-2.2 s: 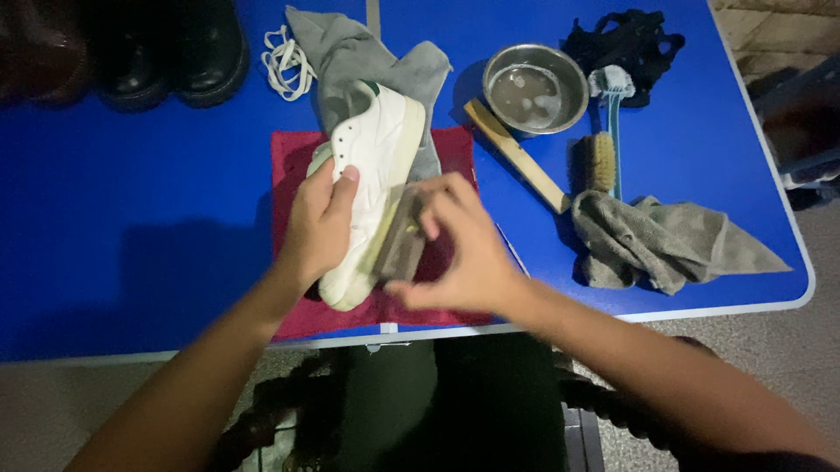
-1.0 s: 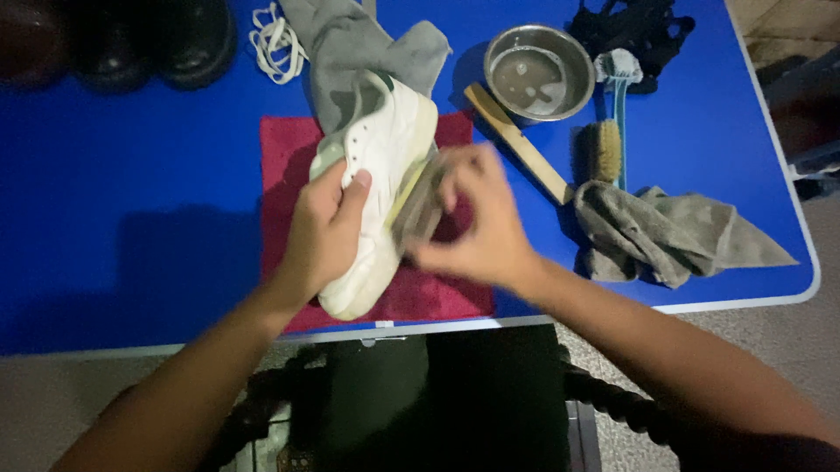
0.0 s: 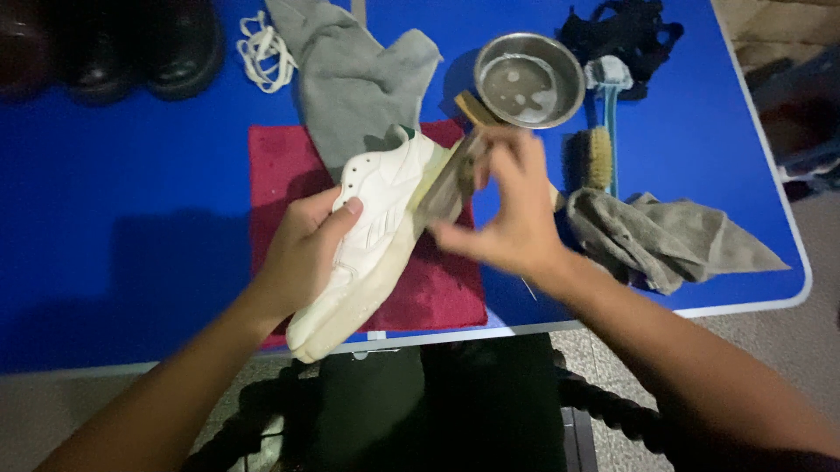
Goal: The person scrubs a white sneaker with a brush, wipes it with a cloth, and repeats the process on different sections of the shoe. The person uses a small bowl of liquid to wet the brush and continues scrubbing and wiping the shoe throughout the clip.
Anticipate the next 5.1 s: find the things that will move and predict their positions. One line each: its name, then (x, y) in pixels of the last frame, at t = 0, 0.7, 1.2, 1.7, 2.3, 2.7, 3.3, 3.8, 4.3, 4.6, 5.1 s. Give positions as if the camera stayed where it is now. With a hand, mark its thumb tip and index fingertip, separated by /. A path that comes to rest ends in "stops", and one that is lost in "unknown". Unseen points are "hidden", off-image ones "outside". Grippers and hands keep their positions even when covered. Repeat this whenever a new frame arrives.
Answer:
white sneaker: (374, 239) (381, 232) (336, 196) (336, 207) (348, 208) (339, 213) (357, 214) (368, 233) (366, 222) (362, 224) (358, 215)
wooden block brush with yellow bristles: (449, 181) (394, 315) (379, 308) (388, 292) (380, 325) (397, 261) (393, 312) (400, 296) (395, 284) (389, 315) (389, 310)
left hand: (359, 198)/(371, 226) (370, 201)/(362, 233) (333, 182)/(334, 199) (324, 186)/(330, 194) (334, 194)/(340, 205) (329, 194)/(336, 208) (351, 201)/(351, 221) (356, 210)/(363, 234) (352, 201)/(361, 217) (347, 191)/(358, 214) (340, 195)/(353, 208)
right hand: (432, 229)/(482, 190) (395, 359)/(442, 286) (382, 358)/(419, 301) (382, 371)/(415, 308) (385, 370)/(417, 301) (387, 352)/(421, 285) (400, 353)/(422, 288) (408, 345)/(441, 281) (391, 342)/(429, 282) (394, 356)/(434, 292) (399, 346)/(430, 290)

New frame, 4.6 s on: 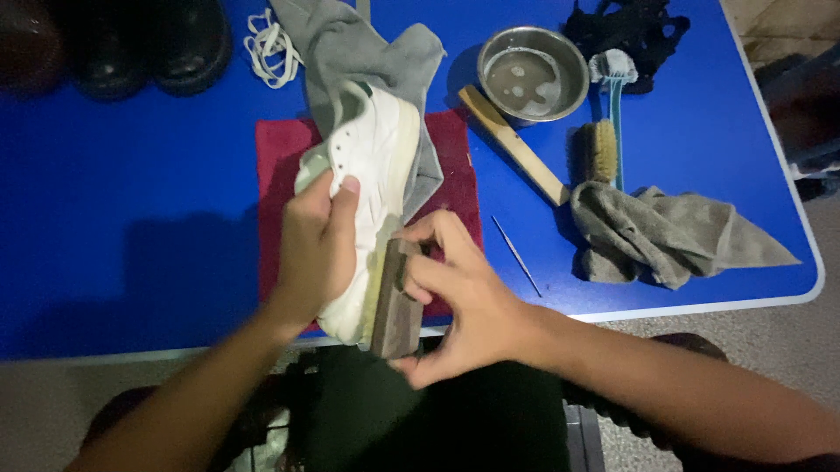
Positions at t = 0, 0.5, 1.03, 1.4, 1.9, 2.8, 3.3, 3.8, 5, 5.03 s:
white sneaker: (367, 207) (364, 199) (375, 209) (369, 195) (366, 202) (382, 219) (379, 212) (371, 215) (379, 239) (377, 240)
wooden block brush with yellow bristles: (394, 298) (394, 291) (420, 253) (418, 217) (430, 199) (453, 213) (438, 244) (434, 230) (442, 247) (443, 243)
left hand: (353, 174)/(364, 198) (346, 178)/(359, 193) (351, 183)/(365, 208) (349, 173)/(361, 197) (342, 174)/(351, 189) (387, 291)/(381, 264) (403, 238)/(378, 252) (390, 221)/(370, 250) (375, 228)/(342, 267) (376, 229)/(342, 268)
right hand: (398, 338)/(438, 275) (403, 328)/(435, 272) (427, 322)/(459, 255) (406, 296)/(448, 237) (406, 270)/(454, 220) (446, 251)/(481, 209) (435, 273)/(462, 230) (423, 286)/(463, 234) (445, 298)/(482, 233) (448, 299)/(484, 232)

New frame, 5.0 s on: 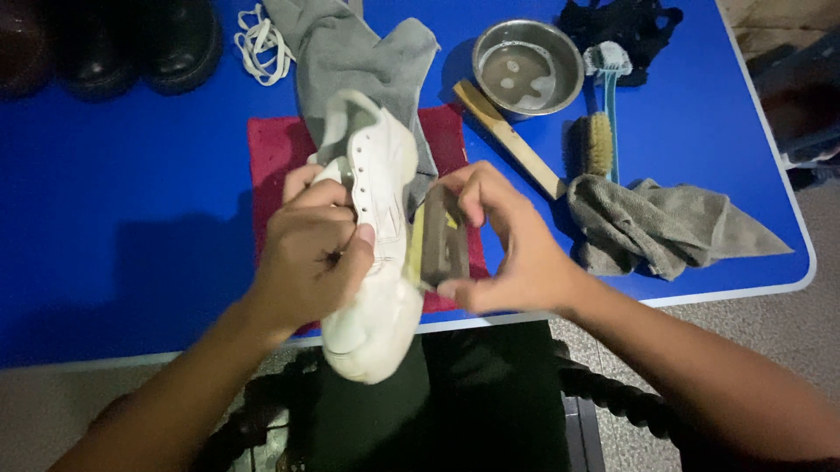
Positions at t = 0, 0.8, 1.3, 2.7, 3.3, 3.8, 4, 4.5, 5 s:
white sneaker: (373, 236) (368, 240) (359, 232) (374, 177) (371, 181) (363, 180) (359, 182) (366, 186) (380, 183)
wooden block brush with yellow bristles: (438, 239) (412, 241) (388, 254) (414, 204) (390, 262) (416, 183) (398, 222) (401, 228) (426, 227)
left hand: (371, 226)/(338, 266) (376, 216)/(348, 251) (374, 209)/(354, 250) (359, 147)/(368, 153) (360, 147)/(369, 160) (342, 127)/(355, 181) (343, 133)/(352, 187) (359, 143)/(369, 187) (382, 198)/(357, 224)
right hand: (445, 294)/(480, 227) (407, 288)/(448, 239) (384, 302)/(430, 243) (396, 280)/(442, 222) (390, 297)/(434, 239) (406, 227)/(454, 187) (392, 261)/(441, 212) (386, 287)/(435, 239) (413, 278)/(460, 228)

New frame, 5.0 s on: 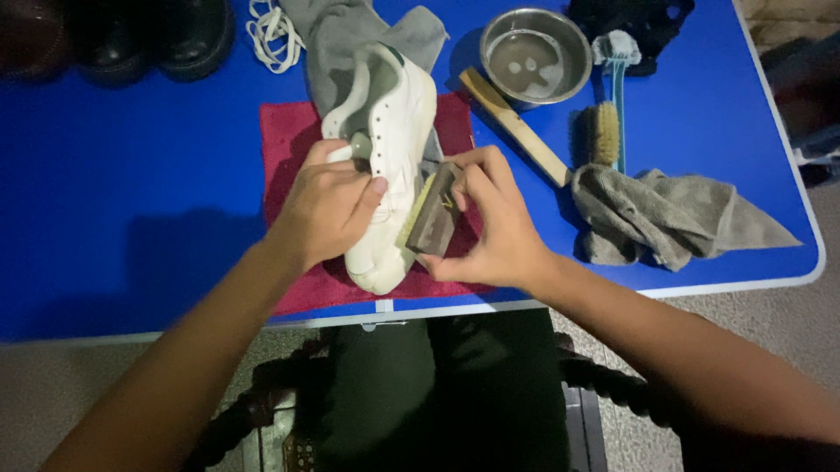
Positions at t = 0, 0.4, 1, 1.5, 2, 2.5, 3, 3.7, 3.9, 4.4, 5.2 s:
white sneaker: (387, 168) (380, 165) (372, 163) (375, 156) (383, 163) (381, 161) (383, 162) (374, 161) (383, 163) (382, 166) (389, 165)
wooden block brush with yellow bristles: (432, 210) (412, 249) (392, 291) (416, 226) (426, 211) (431, 193) (415, 223) (403, 219) (418, 187) (425, 179) (428, 194)
left hand: (389, 181)/(365, 208) (372, 167)/(356, 203) (361, 162)/(350, 194) (367, 159)/(354, 187) (379, 164)/(364, 200) (384, 163)/(369, 199) (385, 168)/(370, 200) (380, 166)/(363, 202) (387, 167)/(369, 203) (393, 167)/(377, 206) (395, 174)/(379, 211)
right hand: (418, 260)/(464, 211) (403, 294)/(450, 236) (406, 335)/(420, 268) (405, 281)/(437, 234) (393, 283)/(437, 236) (397, 272)/(441, 224) (397, 285)/(432, 228) (387, 271)/(420, 220) (397, 250)/(433, 200) (403, 242)/(437, 194) (404, 262)/(440, 216)

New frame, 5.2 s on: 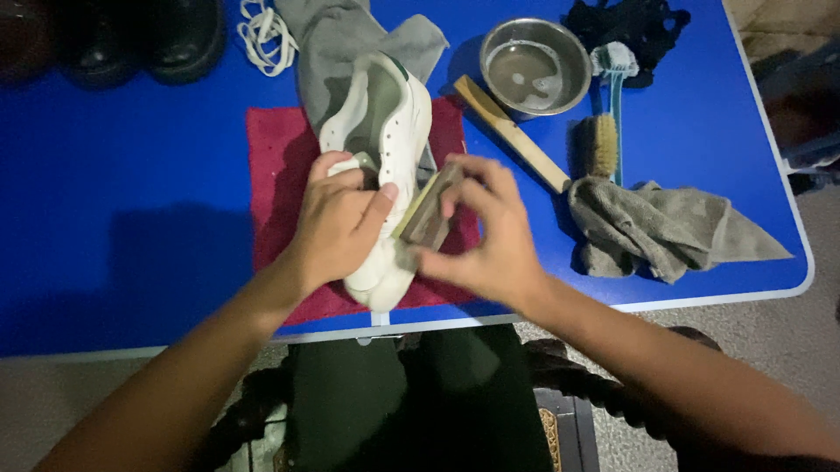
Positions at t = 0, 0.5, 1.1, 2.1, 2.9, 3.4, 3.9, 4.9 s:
white sneaker: (387, 180) (384, 187) (379, 184) (369, 185) (350, 185) (361, 192) (371, 198) (377, 198)
wooden block brush with yellow bristles: (428, 210) (424, 192) (389, 297) (409, 258) (458, 221) stops
brownish-gray wiping cloth: (660, 228) (660, 228) (660, 228) (660, 228) (660, 228) (676, 228) (563, 255) (461, 313)
left hand: (393, 189)/(377, 225) (381, 194)/(365, 229) (376, 186)/(364, 224) (351, 174)/(343, 221) (317, 165)/(335, 200) (339, 181)/(352, 194) (362, 196)/(351, 224) (381, 193)/(369, 233)
right hand: (404, 282)/(441, 234) (405, 263)/(444, 222) (391, 328)/(437, 272) (413, 296)/(458, 261) (531, 180)/(541, 168) (714, 185)/(678, 167) (582, 186)/(570, 149) (446, 285)/(398, 270)

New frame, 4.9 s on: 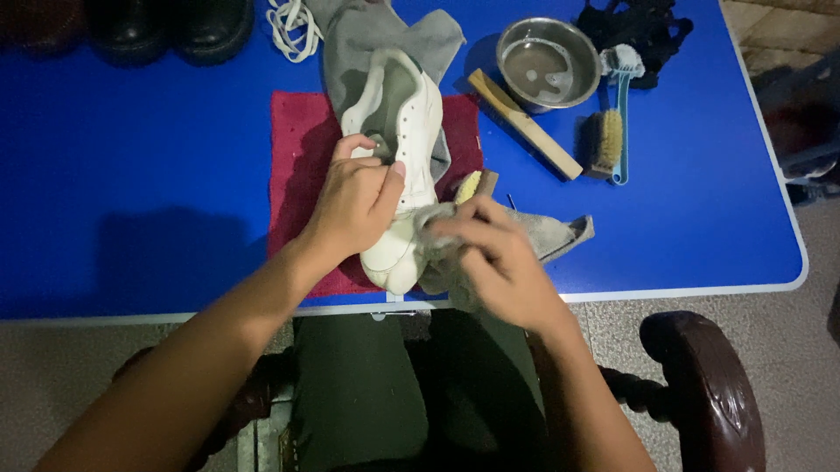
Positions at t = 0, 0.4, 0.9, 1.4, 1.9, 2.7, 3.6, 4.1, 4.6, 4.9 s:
white sneaker: (398, 170) (399, 169) (389, 168) (385, 170) (377, 168) (379, 165) (370, 163) stops
brownish-gray wiping cloth: (492, 246) (483, 245) (502, 234) (496, 230) (493, 212) (496, 214) (476, 211) (472, 187) (489, 209) (497, 218)
left hand: (402, 166)/(387, 205) (408, 169)/(387, 208) (387, 163)/(371, 201) (383, 153)/(354, 194) (373, 153)/(347, 189) (378, 149)/(368, 192) (364, 149)/(370, 177) (363, 148)/(371, 174) (377, 146)/(364, 180) (381, 144)/(367, 179)
right hand: (465, 247)/(420, 232) (433, 281)/(390, 270) (427, 245)/(407, 205) (442, 175)/(430, 143) (438, 206)/(403, 177) (437, 205)/(410, 174) (451, 157)/(422, 131) (438, 134)/(408, 107) (442, 193)/(400, 168) (435, 229)/(390, 200)

